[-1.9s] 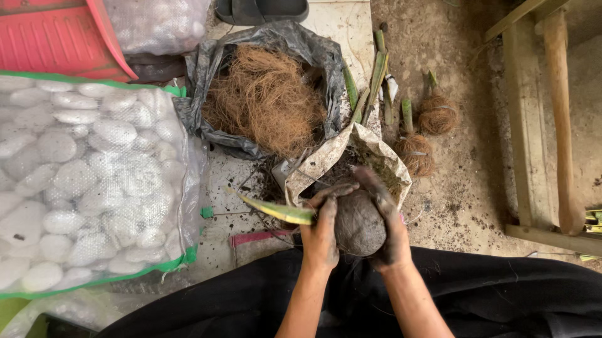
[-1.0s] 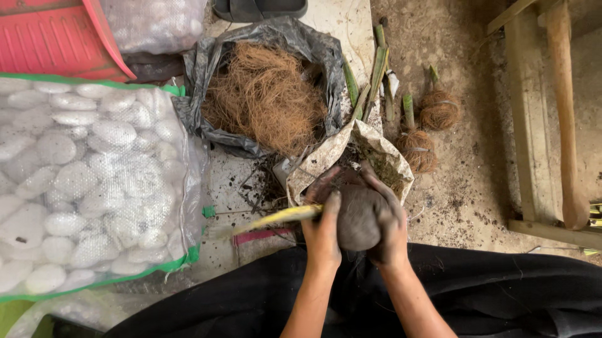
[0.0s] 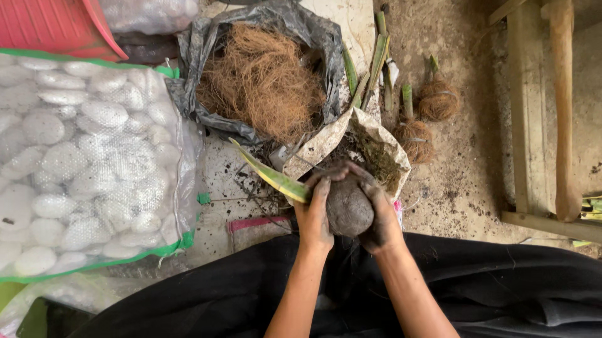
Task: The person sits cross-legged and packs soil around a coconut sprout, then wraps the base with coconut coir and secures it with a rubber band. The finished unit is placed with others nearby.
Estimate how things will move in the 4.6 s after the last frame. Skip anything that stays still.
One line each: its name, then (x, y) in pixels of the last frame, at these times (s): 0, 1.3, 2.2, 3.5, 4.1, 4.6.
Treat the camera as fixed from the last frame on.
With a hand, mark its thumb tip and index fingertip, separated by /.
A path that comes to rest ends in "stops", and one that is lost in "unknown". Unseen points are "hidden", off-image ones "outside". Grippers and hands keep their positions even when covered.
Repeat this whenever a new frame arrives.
right hand: (368, 186)/(349, 168) (381, 200)/(379, 155) (362, 194)/(353, 165) (371, 197)/(358, 165) (358, 223)/(365, 172) (424, 202)/(378, 158)

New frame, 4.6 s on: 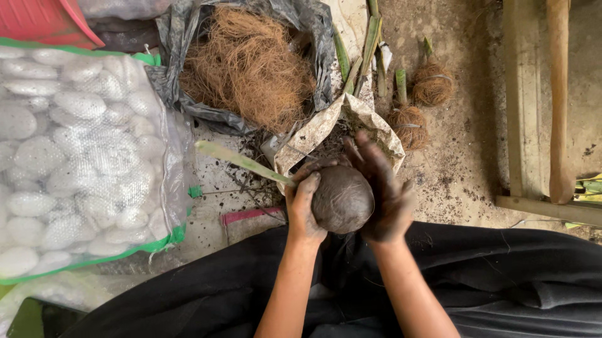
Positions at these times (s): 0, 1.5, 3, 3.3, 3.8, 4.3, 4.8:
soil ball with green sprout: (342, 199) (346, 215) (343, 200) (351, 211) (356, 201) (350, 208) (355, 199)
left hand: (315, 176)/(330, 162) (332, 186)/(339, 171) (322, 171)/(329, 158) (329, 177)/(348, 167) (332, 173)/(339, 167) (332, 179)/(343, 164) (329, 173)/(336, 165)
right hand: (418, 188)/(371, 144) (430, 216)/(380, 152) (367, 198)/(354, 166) (390, 198)/(401, 136) (388, 200)/(367, 151) (391, 215)/(362, 149) (394, 210)/(375, 149)

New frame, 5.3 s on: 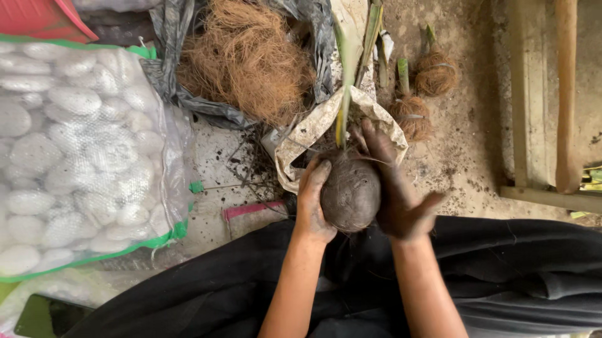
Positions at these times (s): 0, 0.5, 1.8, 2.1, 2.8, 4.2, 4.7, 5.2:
soil ball with green sprout: (351, 193) (358, 186) (354, 186) (354, 187) (352, 183) (372, 188) (336, 169) (337, 170)
left hand: (323, 165)/(339, 152) (347, 174)/(337, 146) (334, 168)/(340, 157) (322, 158)/(335, 155) (329, 162)/(336, 151) (336, 159)/(344, 143) (313, 147)/(321, 140) (309, 155)/(315, 147)
right hand: (483, 160)/(445, 122) (410, 164)/(377, 142) (399, 171)/(374, 141) (397, 183)/(383, 137) (383, 171)/(375, 131) (421, 190)/(400, 131) (362, 162)/(349, 132) (356, 164)/(346, 137)

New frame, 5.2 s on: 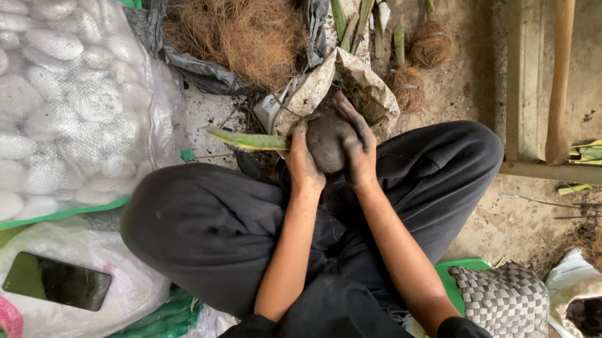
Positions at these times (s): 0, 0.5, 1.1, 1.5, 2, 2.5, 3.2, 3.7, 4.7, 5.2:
soil ball with green sprout: (329, 142) (358, 155) (329, 148) (338, 148) (337, 149) (338, 153) (335, 144) (297, 131) (316, 124) (321, 123)
left hand: (301, 127)/(308, 119) (334, 135)/(343, 122) (308, 133)/(314, 129) (315, 133)/(321, 125) (320, 130)/(325, 126) (320, 131)/(327, 123) (315, 127)/(317, 117) (269, 120)/(271, 111) (293, 112)/(280, 112) (299, 110)/(285, 112)
right hand: (348, 132)/(340, 108) (385, 130)/(352, 114) (346, 137)/(339, 115) (355, 139)/(351, 112) (357, 140)/(346, 114) (356, 142)/(345, 115) (362, 149)/(348, 114) (274, 70)/(270, 13) (309, 28)/outside (293, 19)/outside

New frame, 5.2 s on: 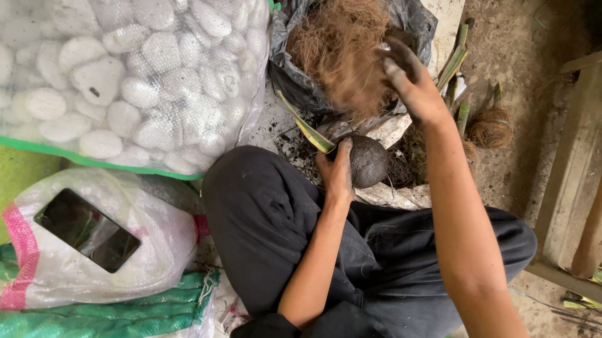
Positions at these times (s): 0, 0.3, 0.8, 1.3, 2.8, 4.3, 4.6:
soil ball with green sprout: (363, 161) (363, 162) (365, 160) (361, 155) (347, 122) (356, 187) (360, 186)
clump of brown coconut coir: hidden hidden hidden (375, 1) (493, 138) (368, 182) (377, 182)
left hand: (349, 143)/(332, 140) (347, 143)/(334, 136) (345, 143)/(330, 134) (339, 138)/(329, 134) (329, 102)/(320, 99) (351, 174)/(331, 161) (349, 178)/(338, 156)
right hand: (383, 65)/(390, 40) (381, 73)/(388, 54) (386, 69)/(388, 50) (370, 23)/(385, 12) (514, 162)/(515, 155) (375, 210)/(400, 177) (407, 194)/(422, 179)

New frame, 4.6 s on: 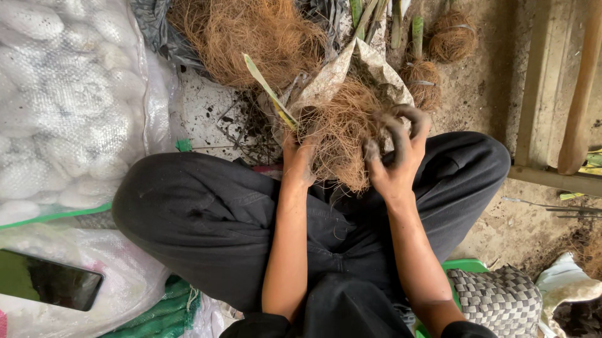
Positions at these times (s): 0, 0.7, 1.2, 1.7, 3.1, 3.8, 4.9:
soil ball with green sprout: (331, 141) (329, 155) (372, 155) (337, 140) (323, 140) (339, 143) (340, 148)
clump of brown coconut coir: (342, 133) (332, 157) (394, 154) (343, 133) (334, 129) (344, 136) (344, 138)
left hand: (317, 136)/(302, 115) (331, 137)/(299, 105) (318, 123)/(303, 107) (323, 132)/(323, 113) (293, 132)/(292, 112) (327, 149)/(308, 113) (321, 147)/(300, 118)
right hand: (370, 141)/(381, 120) (327, 187)/(342, 121) (399, 135)/(394, 106) (387, 174)/(399, 107) (396, 149)/(411, 133) (342, 175)/(378, 117) (383, 133)/(367, 112)

